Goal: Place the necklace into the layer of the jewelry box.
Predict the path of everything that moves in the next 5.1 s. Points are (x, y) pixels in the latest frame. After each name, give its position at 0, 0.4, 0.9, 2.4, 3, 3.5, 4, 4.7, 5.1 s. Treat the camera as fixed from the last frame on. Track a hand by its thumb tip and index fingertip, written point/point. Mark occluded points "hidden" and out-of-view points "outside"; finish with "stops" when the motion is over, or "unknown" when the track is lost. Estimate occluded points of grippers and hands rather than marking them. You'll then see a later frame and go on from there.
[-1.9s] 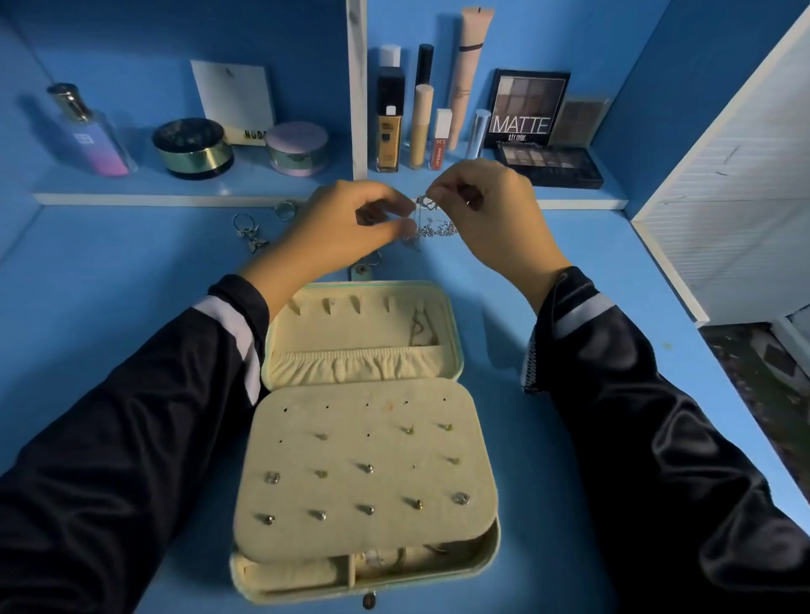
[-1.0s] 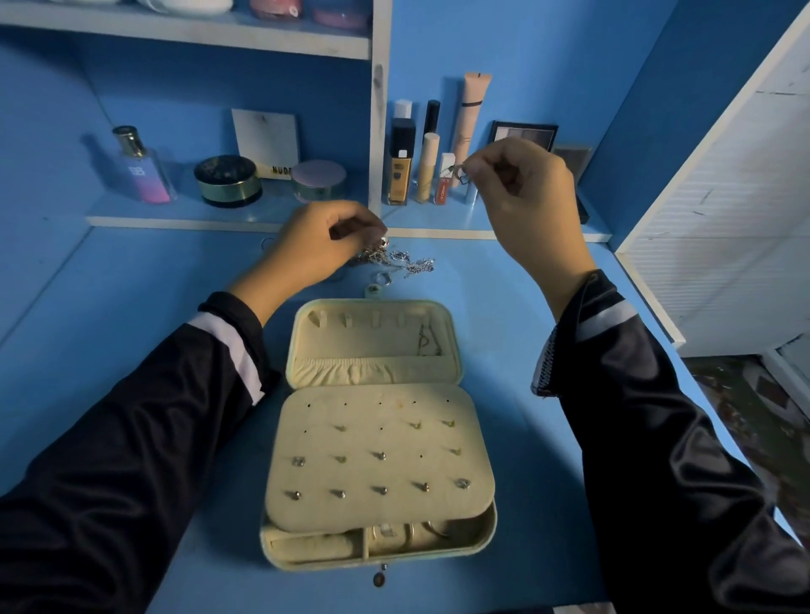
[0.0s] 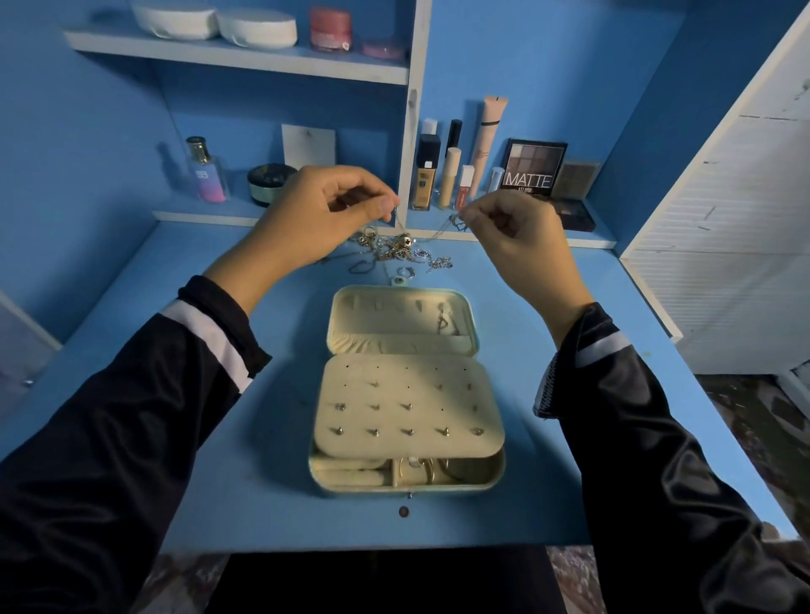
thin silver necklace with heart pendant: (432, 235) (411, 286) (402, 310) (407, 315) (413, 315) (403, 313) (409, 313) (413, 315) (420, 317)
left hand: (391, 204)/(399, 201) (393, 260)/(401, 259) (399, 265)/(406, 261) (395, 269)/(399, 267) (394, 290)/(399, 288) (383, 266)/(387, 266) (398, 265)/(398, 263) (398, 277)/(399, 272) (396, 290)/(400, 284)
right hand: (469, 213)/(462, 220) (433, 290)/(427, 295) (421, 319)/(420, 323) (415, 273)/(416, 279) (430, 269)/(431, 274) (430, 301)/(432, 293) (404, 279)/(409, 272) (420, 280)/(424, 279) (445, 291)/(447, 290)

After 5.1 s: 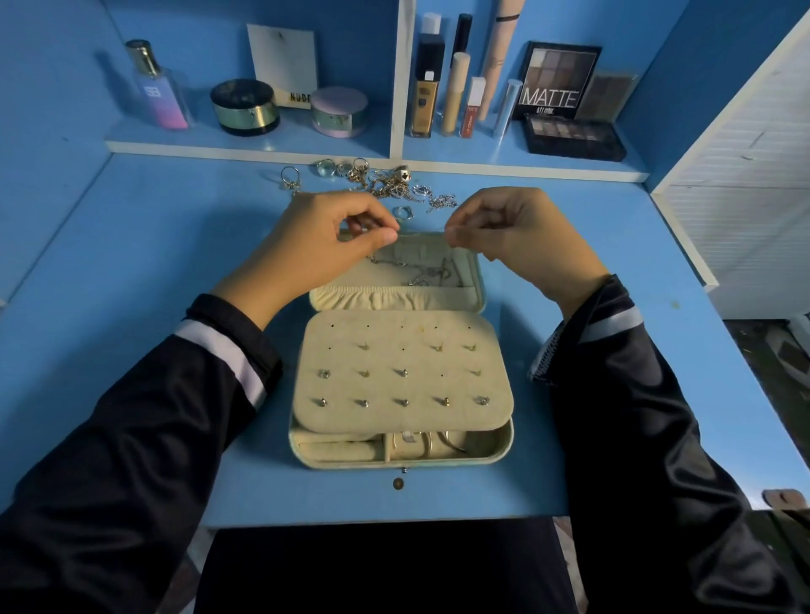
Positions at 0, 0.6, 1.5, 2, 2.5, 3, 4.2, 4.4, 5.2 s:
left hand: (389, 233)/(394, 227) (409, 228)/(411, 228) (403, 244)/(405, 244) (405, 260)/(419, 243) (388, 252)/(390, 245) (404, 266)/(408, 264) (404, 276)/(401, 284) (410, 279)/(407, 289) (413, 287)/(415, 284)
right hand: (447, 234)/(450, 234) (452, 234)/(452, 235) (450, 251)/(449, 248) (435, 248)/(432, 246) (433, 273)/(428, 267) (438, 266)/(432, 263) (443, 268)/(432, 272) (439, 277)/(429, 280) (442, 279)/(427, 281)

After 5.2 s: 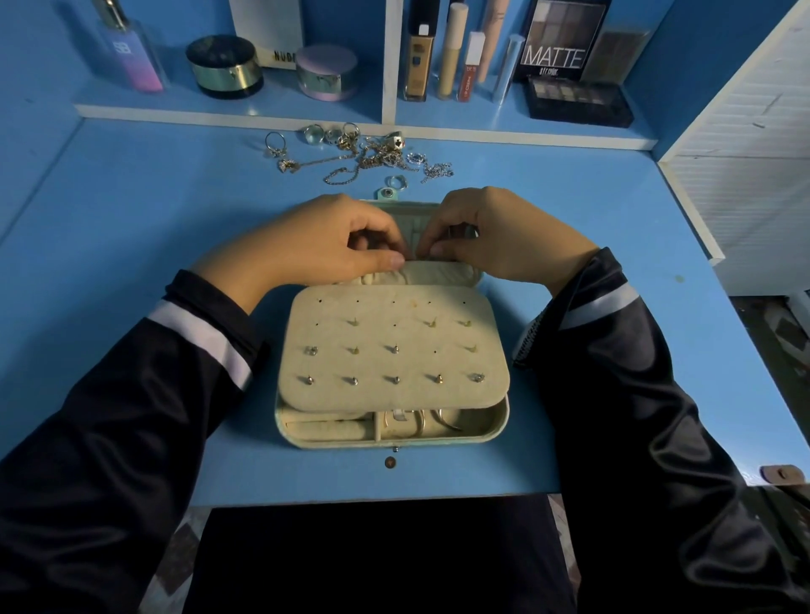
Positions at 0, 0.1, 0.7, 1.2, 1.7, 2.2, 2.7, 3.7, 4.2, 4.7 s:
silver link necklace with round pendant: (430, 168) (430, 168) (430, 168) (430, 168) (430, 168) (423, 163) (419, 161) (415, 101) (409, 87) (398, 196)
left hand: (406, 261)/(408, 258) (407, 262)/(410, 261) (405, 262)/(401, 264) (403, 261)/(401, 262) (404, 211)/(413, 207) (398, 155)/(402, 146) (398, 158)/(403, 147) (400, 146)/(410, 133) (354, 155)/(361, 141) (314, 172)/(326, 163)
right hand: (437, 252)/(421, 255) (437, 254)/(421, 261) (433, 248)/(418, 253) (432, 256)/(418, 261) (446, 204)/(431, 198) (444, 154)/(435, 151) (421, 157)/(423, 152) (438, 41)/(447, 41) outside (448, 140)/(454, 131)

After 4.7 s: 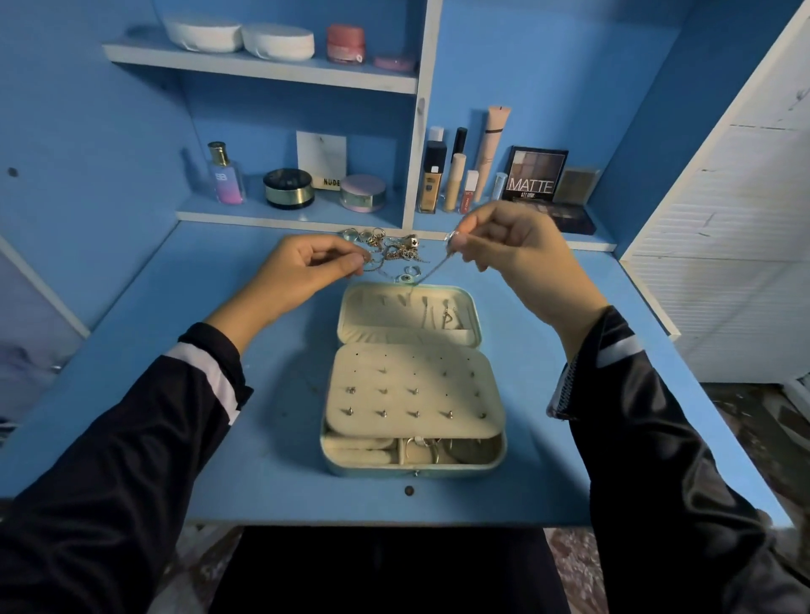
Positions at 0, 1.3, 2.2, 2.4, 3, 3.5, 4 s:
silver link necklace with round pendant: (419, 279) (395, 311) (402, 313) (405, 314) (407, 315) (403, 311) (405, 308)
left hand: (357, 261)/(366, 255) (383, 258)/(392, 249) (388, 264)/(394, 253) (389, 275)/(396, 268) (386, 262)/(389, 260) (392, 261)/(397, 257) (398, 265)/(403, 257)
right hand: (454, 243)/(459, 238) (408, 284)/(407, 276) (398, 273)/(403, 275) (404, 281)/(410, 280) (434, 269)/(439, 270) (415, 285)/(420, 277) (402, 283)/(407, 277)

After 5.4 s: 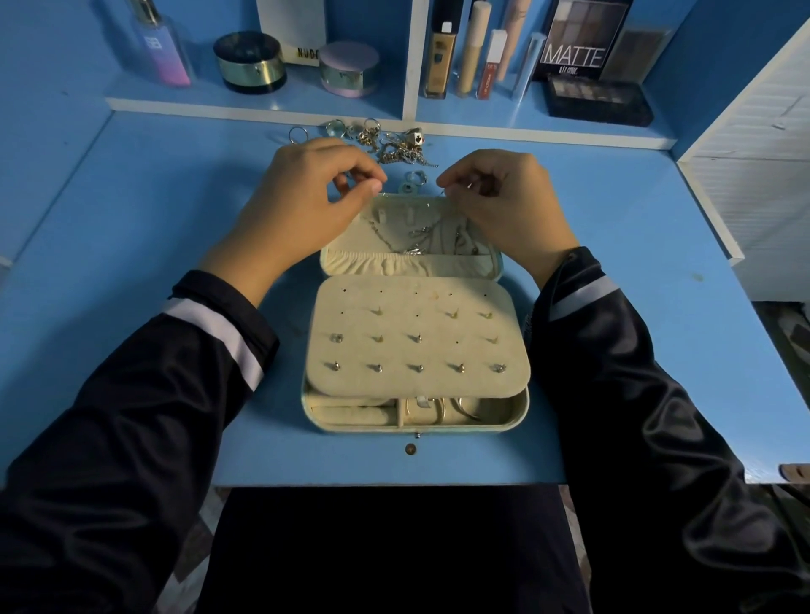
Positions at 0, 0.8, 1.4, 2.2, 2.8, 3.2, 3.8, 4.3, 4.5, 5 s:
left hand: (373, 184)/(377, 181) (384, 220)/(392, 219) (381, 218)/(393, 214) (394, 232)/(395, 234) (397, 234)/(398, 228) (391, 234)/(393, 236) (387, 236)/(388, 241) (393, 245)/(392, 252) (392, 247)/(391, 249) (399, 252)/(401, 252)
right hand: (457, 189)/(440, 186) (440, 207)/(430, 207) (426, 220)/(419, 212) (425, 234)/(424, 231) (438, 224)/(431, 218) (432, 232)/(424, 232) (431, 240)/(422, 244) (425, 243)/(412, 245) stops

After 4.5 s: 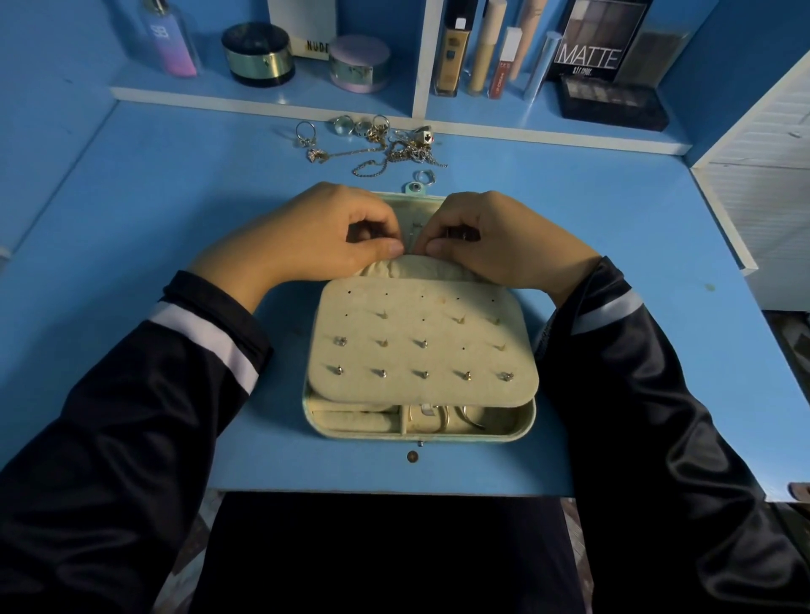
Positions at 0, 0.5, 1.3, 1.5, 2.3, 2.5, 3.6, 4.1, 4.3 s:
fine silver necklace with small pendant: hidden hidden (417, 154) (417, 154) (416, 145) (409, 147) (418, 78) (429, 72) (430, 72)
left hand: (398, 248)/(397, 250) (405, 254)/(407, 254) (401, 256)/(403, 254) (413, 257)/(411, 247) (386, 151)/(394, 145) (381, 153)/(387, 148) (420, 124)/(422, 115) (394, 127)/(399, 117) (385, 128)/(388, 119)
right hand: (430, 247)/(417, 251) (430, 250)/(422, 251) (429, 255)/(421, 253) (432, 253)/(425, 249) (428, 150)/(427, 146) (414, 157)/(420, 150) (429, 56)/(425, 64) (467, 25)/(463, 34) (482, 10)/(476, 22)

